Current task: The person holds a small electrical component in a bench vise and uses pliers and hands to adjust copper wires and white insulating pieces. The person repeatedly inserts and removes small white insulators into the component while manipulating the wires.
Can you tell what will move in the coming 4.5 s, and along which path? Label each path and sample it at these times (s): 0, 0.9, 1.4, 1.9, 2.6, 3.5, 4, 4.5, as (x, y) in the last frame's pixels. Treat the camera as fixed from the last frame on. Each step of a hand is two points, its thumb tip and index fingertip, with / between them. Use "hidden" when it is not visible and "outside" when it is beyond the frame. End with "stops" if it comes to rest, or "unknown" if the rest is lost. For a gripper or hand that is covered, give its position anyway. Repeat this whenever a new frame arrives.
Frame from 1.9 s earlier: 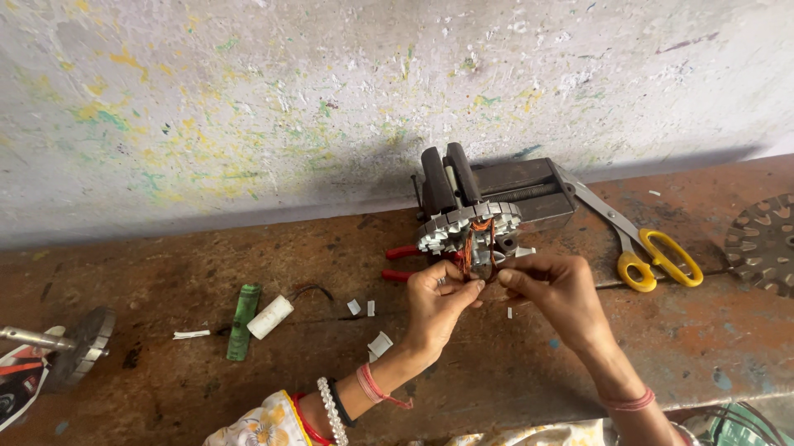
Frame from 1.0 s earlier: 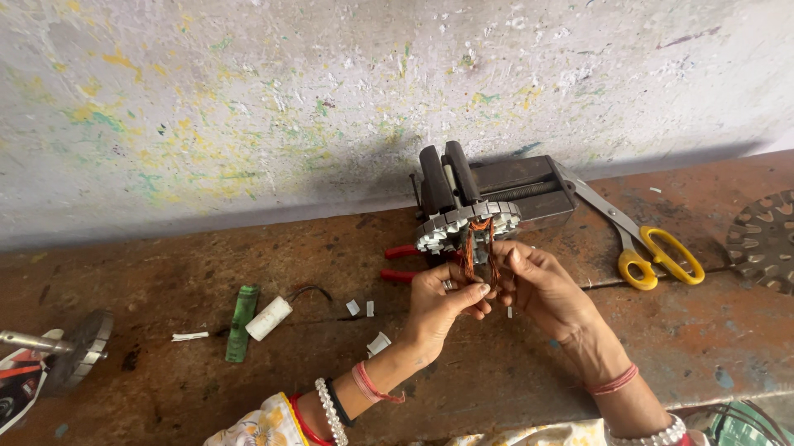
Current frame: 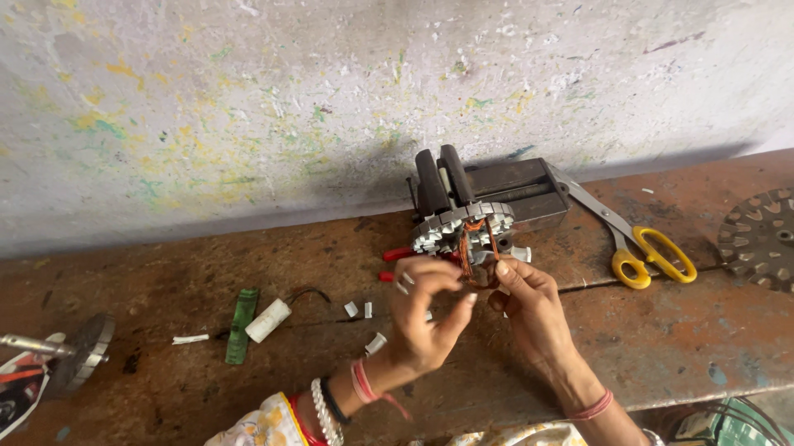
copper wire coil: (479, 254) (481, 247) (477, 234) (484, 219) (486, 221) (495, 205) stops
left hand: (470, 291)/(457, 280) (477, 259)/(480, 252) (477, 250)/(466, 238) (477, 244)/(475, 228) (506, 240)/(472, 170) (488, 205)/(486, 147) (484, 205)/(490, 152) (490, 206)/(492, 180)
right hand: (506, 269)/(491, 273) (510, 276)/(500, 271) (502, 239)/(488, 226) (482, 205)/(469, 204) (503, 219)/(486, 219) (498, 224)/(488, 171) (511, 205)/(510, 202) (509, 196)/(499, 190)

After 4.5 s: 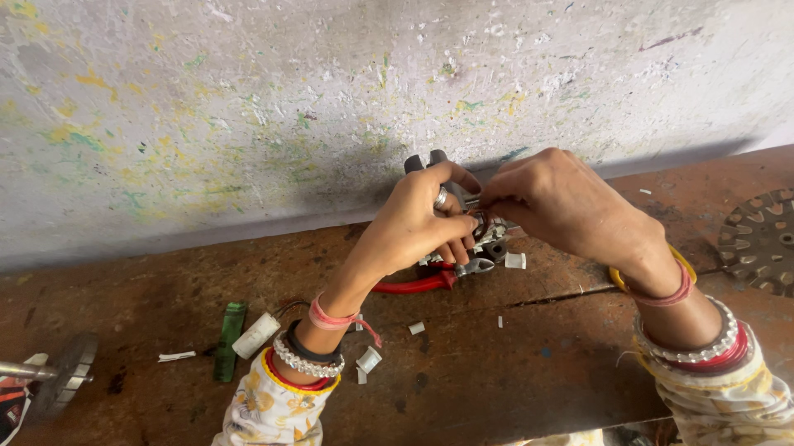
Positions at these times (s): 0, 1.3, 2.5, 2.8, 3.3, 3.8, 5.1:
copper wire coil: (480, 221) (477, 220) (487, 222) (479, 227) (465, 236) hidden (462, 238)
left hand: (471, 220)/(474, 192) (468, 212)/(466, 216) (491, 223)/(497, 203) (483, 209)/(482, 200) (486, 211)/(486, 204) (481, 226)/(499, 218) (480, 219)/(484, 216)
right hand: (490, 209)/(480, 203) (491, 212)/(500, 191) (485, 225)/(489, 221) (497, 228)/(503, 219) (479, 227)/(489, 221) (487, 234)/(494, 232) (483, 224)/(493, 220)

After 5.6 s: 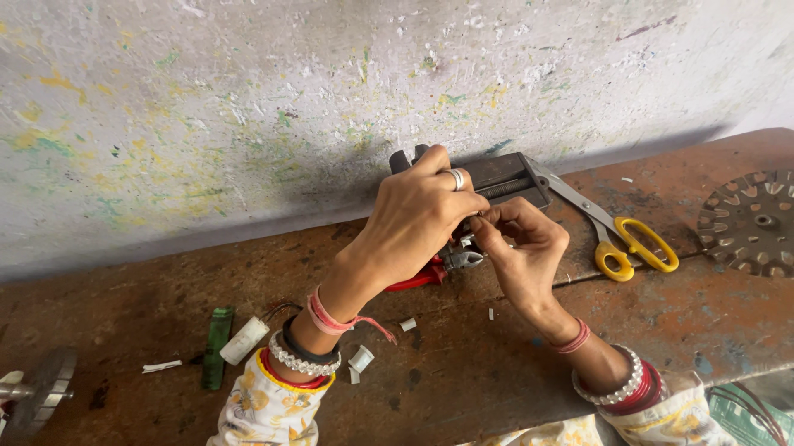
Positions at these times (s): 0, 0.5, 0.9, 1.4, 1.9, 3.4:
left hand: (472, 210)/(481, 202) (471, 202)/(472, 195) (467, 203)/(472, 198) (467, 202)/(467, 193) stops

